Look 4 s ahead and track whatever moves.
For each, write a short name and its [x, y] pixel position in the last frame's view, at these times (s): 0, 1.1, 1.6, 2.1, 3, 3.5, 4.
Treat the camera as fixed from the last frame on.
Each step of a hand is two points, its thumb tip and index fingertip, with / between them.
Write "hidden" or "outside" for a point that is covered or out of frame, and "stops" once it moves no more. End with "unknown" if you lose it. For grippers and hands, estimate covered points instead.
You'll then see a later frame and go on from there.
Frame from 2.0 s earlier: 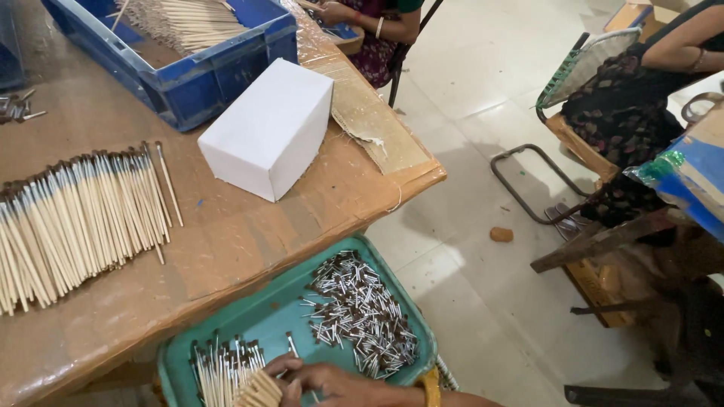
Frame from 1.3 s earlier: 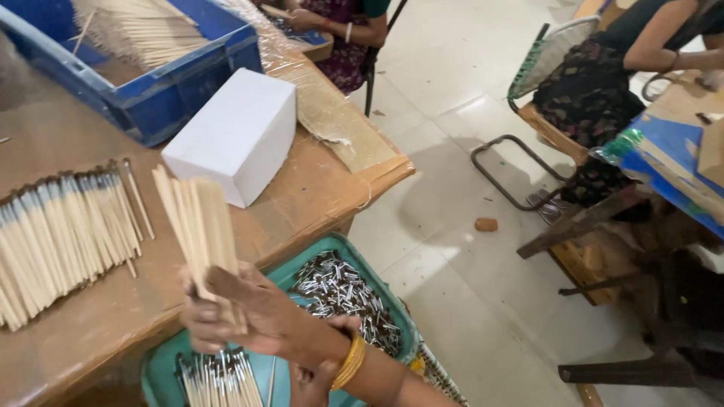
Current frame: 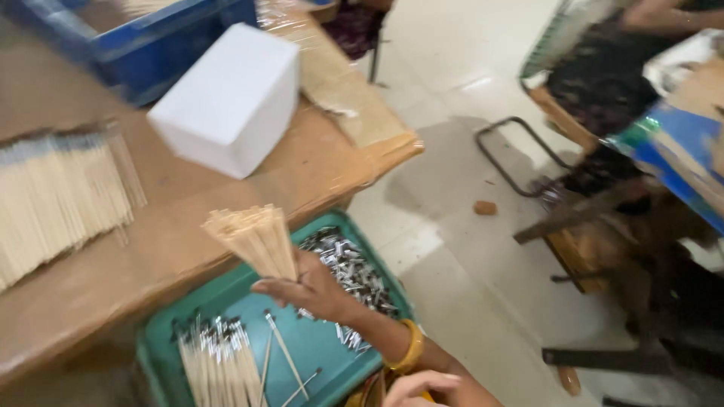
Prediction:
bundle of wooden sticks: [260, 243] outside [242, 401] [237, 391] outside outside [237, 399]
right hand: [255, 290]/[255, 268] [285, 336]/[271, 331] [288, 288]/[282, 283] [279, 306]/[277, 307] [276, 329]/[275, 327] [273, 313]/[270, 316] [266, 307]/[270, 304]

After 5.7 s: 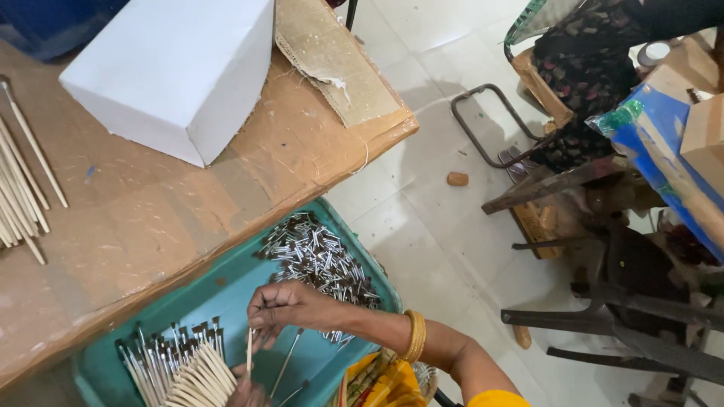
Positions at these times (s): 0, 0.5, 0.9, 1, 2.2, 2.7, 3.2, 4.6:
bundle of wooden sticks: [204, 382] hidden hidden hidden [227, 365] [230, 369] [234, 373] [233, 379]
wooden brush handle: [249, 353] [257, 348] [227, 365] [227, 365] hidden hidden hidden hidden
right hand: [257, 316]/[253, 322] [258, 322]/[258, 327] [281, 261]/[275, 251] [283, 261]/[275, 253] [275, 291]/[272, 295] [279, 307]/[281, 308] [267, 298]/[270, 302] [190, 297]/[177, 305]

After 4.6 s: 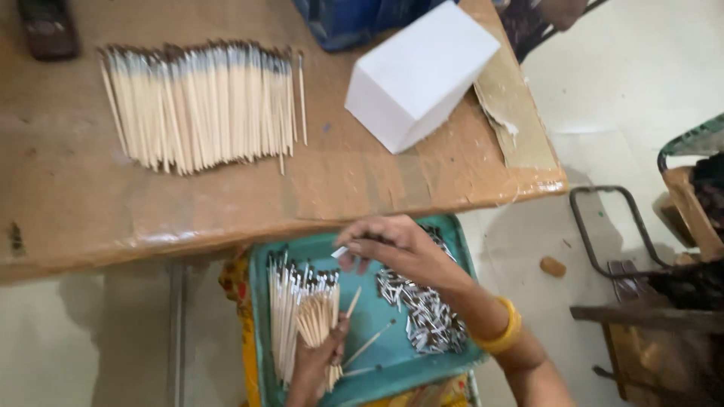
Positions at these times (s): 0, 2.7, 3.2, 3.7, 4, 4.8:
bundle of wooden sticks: [318, 328] hidden hidden [295, 318] [296, 317] [331, 321]
wooden brush handle: [352, 304] hidden hidden [326, 303] [322, 302] [369, 299]
right hand: [357, 239]/[344, 242] [399, 303]/[401, 276] [399, 289]/[390, 274] [399, 292]/[392, 267] [401, 283]/[392, 271] [394, 271]/[389, 275]

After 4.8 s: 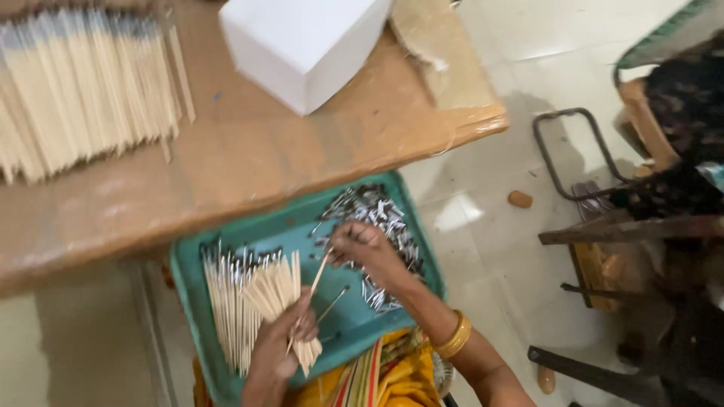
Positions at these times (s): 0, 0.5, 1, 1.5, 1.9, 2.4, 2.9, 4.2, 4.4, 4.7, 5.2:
bundle of wooden sticks: [281, 303] [281, 311] [271, 316] [262, 320] [270, 306] [302, 327] [236, 343] [276, 320] [308, 323] [269, 320] [259, 310]
wooden brush handle: [318, 275] [320, 283] [293, 307] hidden hidden hidden hidden hidden hidden hidden hidden
wooden brush handle: hidden hidden hidden [300, 289] [310, 277] [315, 288] [298, 311] hidden hidden hidden hidden
right hand: [336, 243]/[333, 247] [333, 251]/[334, 254] [329, 266]/[326, 256] [323, 251]/[318, 254] [328, 241]/[326, 245] [325, 257]/[327, 265] [321, 259]/[311, 247] [322, 264]/[323, 265] [319, 260]/[324, 261] [324, 244]/[327, 240] [320, 235]/[321, 227]

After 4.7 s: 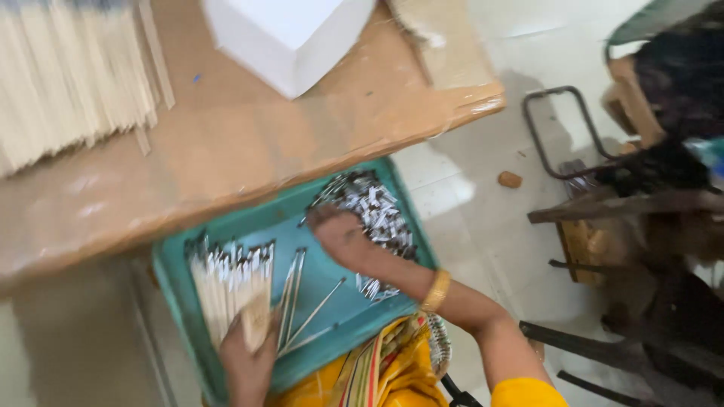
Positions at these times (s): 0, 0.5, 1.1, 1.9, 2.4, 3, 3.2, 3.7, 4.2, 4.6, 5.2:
bundle of wooden sticks: [256, 320] [244, 311] [258, 316] [233, 332] [251, 316] [250, 325] [238, 334] [232, 324] [247, 314] [283, 321] [245, 317]
wooden brush handle: hidden [282, 280] [295, 280] [292, 303] hidden hidden hidden hidden hidden hidden hidden
wooden brush handle: hidden hidden hidden hidden [289, 286] [291, 304] [291, 304] [291, 304] hidden hidden hidden
wooden brush handle: hidden hidden hidden hidden hidden hidden hidden [260, 294] [284, 291] [290, 288] hidden
left hand: [272, 325]/[261, 310] [276, 306]/[271, 295] [287, 307]/[288, 293] [260, 320]/[260, 310] [281, 306]/[281, 294] [271, 326]/[265, 315] [261, 328]/[263, 323] [264, 316]/[255, 305] [273, 310]/[278, 300] [279, 328]/[275, 302] [269, 316]/[260, 301]
right hand: [308, 238]/[311, 234] [304, 229]/[304, 221] [311, 242]/[312, 247] [300, 242]/[286, 228] [301, 247]/[300, 252] [277, 231]/[292, 231] [288, 228]/[290, 221] [282, 228]/[280, 223] [300, 252]/[299, 256] [297, 263]/[296, 271] [318, 246]/[308, 238]

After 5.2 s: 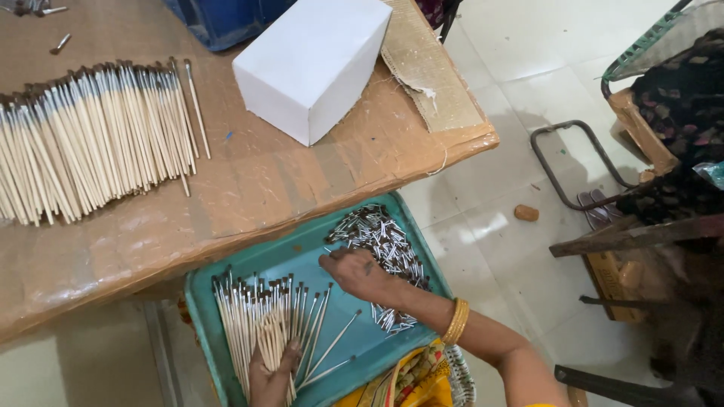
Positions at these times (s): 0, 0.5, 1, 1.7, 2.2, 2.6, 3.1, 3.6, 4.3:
bundle of wooden sticks: [273, 345] [276, 344] [278, 345] [282, 347] [281, 348] [290, 337] [294, 342] [310, 350] [284, 346]
wooden brush handle: hidden [310, 310] [317, 314] [321, 323] [321, 323] hidden hidden hidden hidden
wooden brush handle: hidden hidden hidden hidden hidden [321, 311] [330, 318] [325, 314] [341, 352]
left hand: [295, 344]/[287, 329] [301, 335]/[304, 325] [310, 339]/[308, 328] [301, 351]/[300, 342] [299, 345]/[302, 338] [313, 331]/[315, 326] [317, 339]/[318, 340] [309, 354]/[305, 338] [309, 337]/[307, 325]
right hand: [340, 274]/[330, 266] [325, 279]/[323, 281] [325, 288]/[327, 291] [351, 279]/[345, 266] [346, 265]/[343, 254] [342, 270]/[341, 273] [340, 284]/[341, 288] [333, 293]/[334, 295] [330, 279]/[329, 281]

